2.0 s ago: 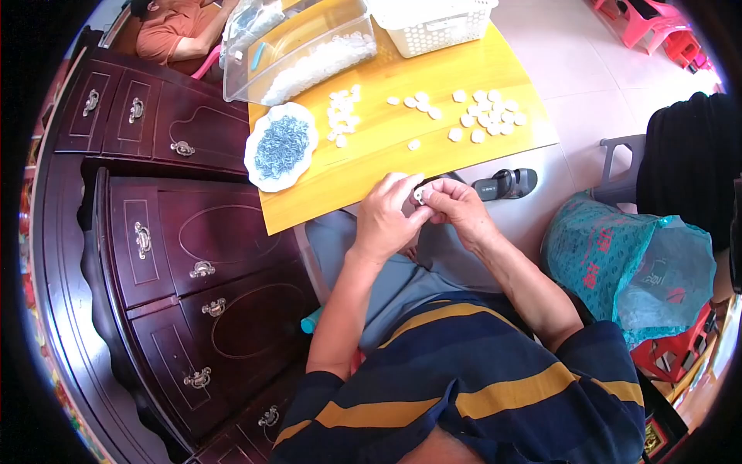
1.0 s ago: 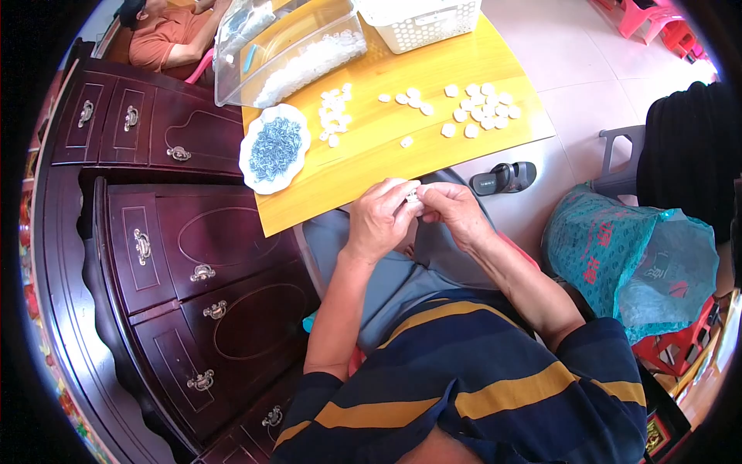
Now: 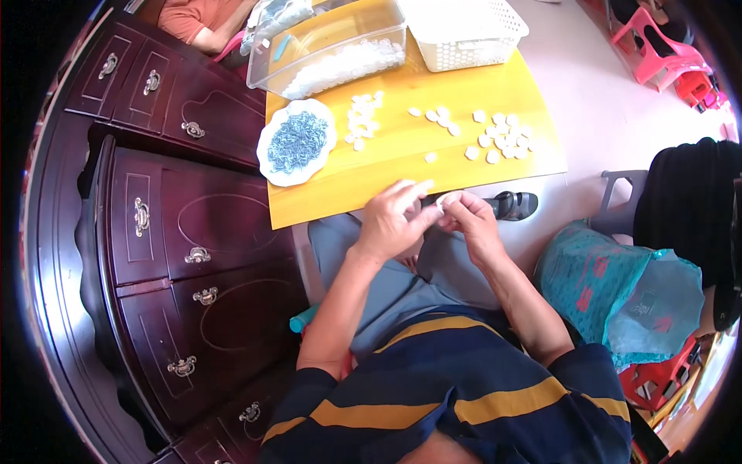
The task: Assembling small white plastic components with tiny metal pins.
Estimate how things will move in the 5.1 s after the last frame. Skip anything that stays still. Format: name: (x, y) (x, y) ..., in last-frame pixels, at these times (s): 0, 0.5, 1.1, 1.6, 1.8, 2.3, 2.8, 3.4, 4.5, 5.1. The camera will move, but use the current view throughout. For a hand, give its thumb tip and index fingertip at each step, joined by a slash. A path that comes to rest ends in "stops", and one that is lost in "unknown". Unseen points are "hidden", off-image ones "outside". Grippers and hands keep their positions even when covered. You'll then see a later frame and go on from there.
small white plastic piece: (430, 158) (430, 158) (430, 158) (430, 158) (430, 158) (430, 158) (432, 156) hidden (430, 214) (427, 217)
left hand: (433, 207)/(430, 188) (376, 153)/(373, 128) (385, 175)/(382, 157) (387, 182)/(387, 167) (389, 182)/(389, 167) (405, 199)/(402, 183) (393, 202)/(394, 200) (399, 198)/(399, 198) (416, 215)/(415, 213) (417, 216)/(415, 214)
right hand: (446, 199)/(439, 205) (485, 179)/(480, 182) (514, 169)/(516, 171) (512, 155)/(516, 162) (509, 150)/(515, 162) (502, 155)/(507, 161) (436, 159)/(438, 150) (425, 185)/(432, 179) (434, 211)/(435, 212) (432, 215)/(431, 212)

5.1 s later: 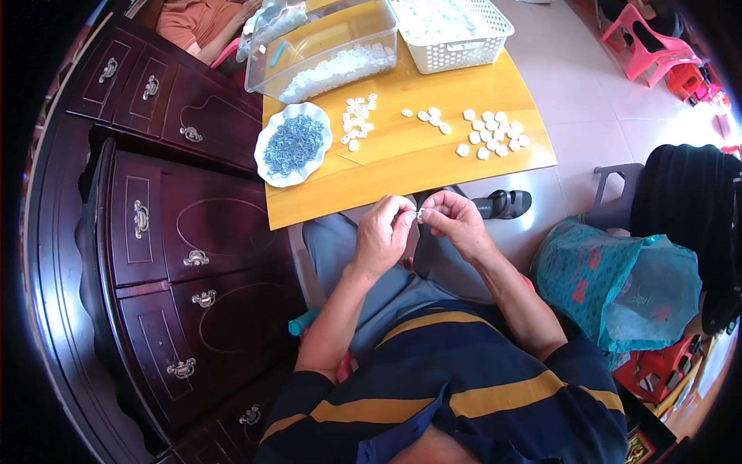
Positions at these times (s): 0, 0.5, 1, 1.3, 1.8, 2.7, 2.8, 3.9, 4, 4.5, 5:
small white plastic piece: (420, 213) (421, 214) (441, 192) (454, 183) (456, 180) (448, 185) (448, 186) (433, 199) stops
small white plastic piece: (445, 129) (445, 129) (445, 129) (443, 128) hidden hidden hidden (421, 194) stops
left hand: (410, 213)/(409, 210) (413, 214)/(412, 210) (414, 173)/(415, 162) (437, 143)/(442, 124) (435, 152)/(433, 153) (461, 230)/(463, 223) (462, 231)/(463, 224) (417, 198)/(418, 187) stops
right hand: (425, 211)/(424, 209) (424, 213)/(424, 211) (446, 192)/(445, 192) (457, 183)/(456, 183) (460, 179)/(459, 180) (451, 187)/(451, 185) (451, 187)/(451, 186) (437, 199)/(435, 197) stops

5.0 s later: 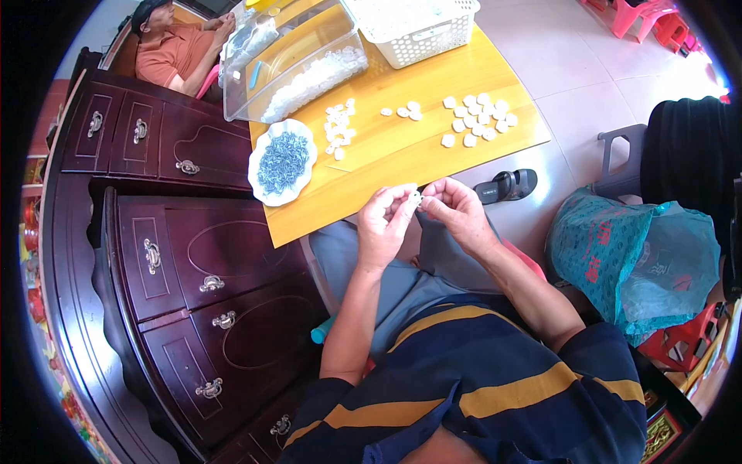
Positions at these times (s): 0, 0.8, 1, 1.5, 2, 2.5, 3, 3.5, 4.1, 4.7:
small white plastic piece: (421, 200) (418, 205) (418, 206) (416, 207) (416, 207) (418, 206) (419, 205) (451, 176) hidden hidden
small white plastic piece: (414, 197) (415, 201) (415, 203) (415, 207) (415, 207) (417, 206) (418, 205) (447, 177) hidden hidden
left hand: (412, 201)/(412, 188) (413, 204)/(415, 199) (415, 207)/(416, 198) (426, 217)/(420, 192) (425, 216)/(422, 195) (426, 210)/(425, 194) (426, 209)/(426, 193) (388, 227)/(384, 217) (366, 258)/(366, 258) (393, 235)/(394, 234)
right hand: (425, 200)/(424, 197) (420, 207)/(418, 205) (419, 208)/(418, 208) (422, 202)/(420, 206) (424, 197)/(418, 210) (427, 197)/(420, 209) (429, 195)/(421, 206) (461, 167)/(453, 176) (507, 134)/(514, 143) (533, 130)/(535, 147)

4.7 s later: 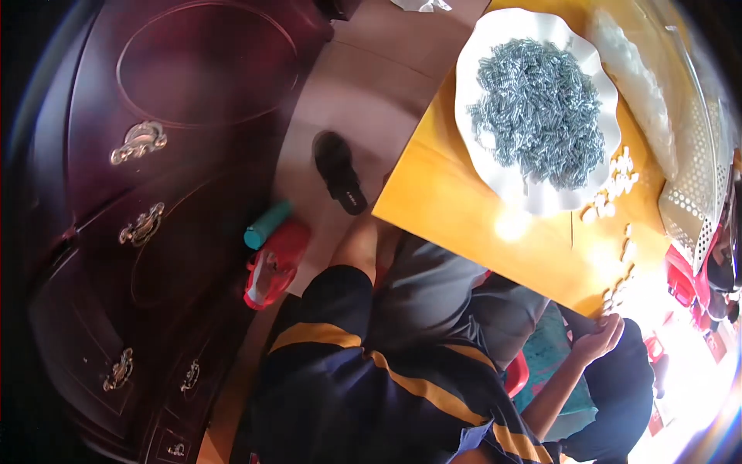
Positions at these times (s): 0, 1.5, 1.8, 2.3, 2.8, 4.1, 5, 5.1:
small white plastic piece: (630, 232) (630, 232) hidden hidden hidden (522, 307) (534, 308) (540, 308)
left hand: (416, 181)/(415, 177) (357, 192)/(363, 190) (362, 233)/(362, 228) (428, 273)/(430, 270) (496, 310)/(500, 310) (526, 318)/(542, 309) (536, 317)/(552, 307) (545, 321)/(562, 309)
right hand: (615, 317)/(604, 323) (636, 245)/(635, 241) (616, 204)/(616, 202) (603, 272)/(606, 270) (527, 317)/(528, 304) (527, 315)/(522, 309) (539, 315)/(531, 312) (546, 315)/(538, 311)

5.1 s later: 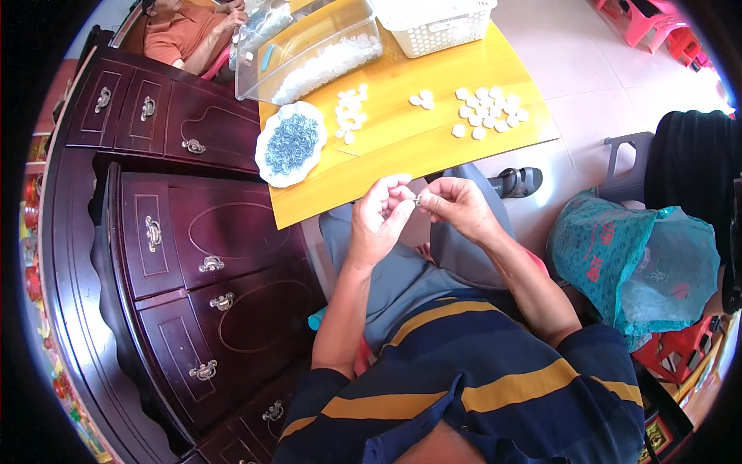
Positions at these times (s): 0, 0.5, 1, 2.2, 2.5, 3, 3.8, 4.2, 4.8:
small white plastic piece: (419, 200) (429, 184) (432, 183) (439, 171) (426, 184) (428, 184) (429, 182) (422, 194) (422, 198)
small white plastic piece: (415, 100) (415, 100) hidden (426, 195) (405, 196) (404, 198) (401, 202) (411, 193) (412, 193)
left hand: (409, 200)/(406, 182) (406, 156)/(400, 133) (412, 118)/(409, 108) (429, 200)/(428, 190) (407, 200)/(403, 187) (390, 208)/(388, 202) (397, 201)/(403, 197) (408, 199)/(405, 187) (410, 199)/(407, 185)
right hand: (422, 198)/(419, 202) (433, 183)/(430, 189) (436, 178)/(434, 184) (447, 170)/(442, 174) (434, 181)/(429, 185) (434, 181)/(430, 187) (436, 179)/(430, 185) (427, 192)/(424, 197) (426, 195)/(425, 200)

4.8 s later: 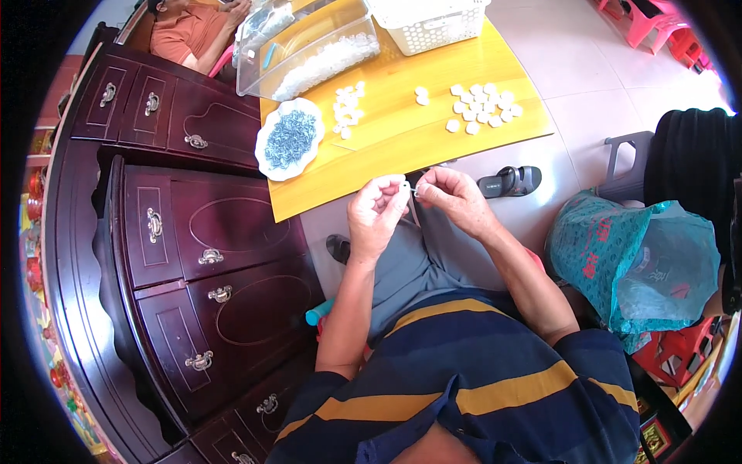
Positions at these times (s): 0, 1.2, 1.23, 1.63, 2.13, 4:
small white plastic piece: (416, 191) (411, 195) (412, 196) (416, 197) (415, 195) (473, 135)
small white plastic piece: (406, 186) (409, 194) (409, 196) (415, 197) (414, 195) (473, 135)
left hand: (404, 192)/(401, 179) (422, 202)/(413, 175) (423, 203)/(414, 177) (425, 200)/(420, 180) (420, 197)/(416, 180) (296, 141)/(294, 141)
right hand: (420, 188)/(420, 193) (418, 188)/(415, 196) (418, 188)/(415, 196) (424, 186)/(415, 196) (423, 187)/(414, 197) (475, 133)/(483, 121)

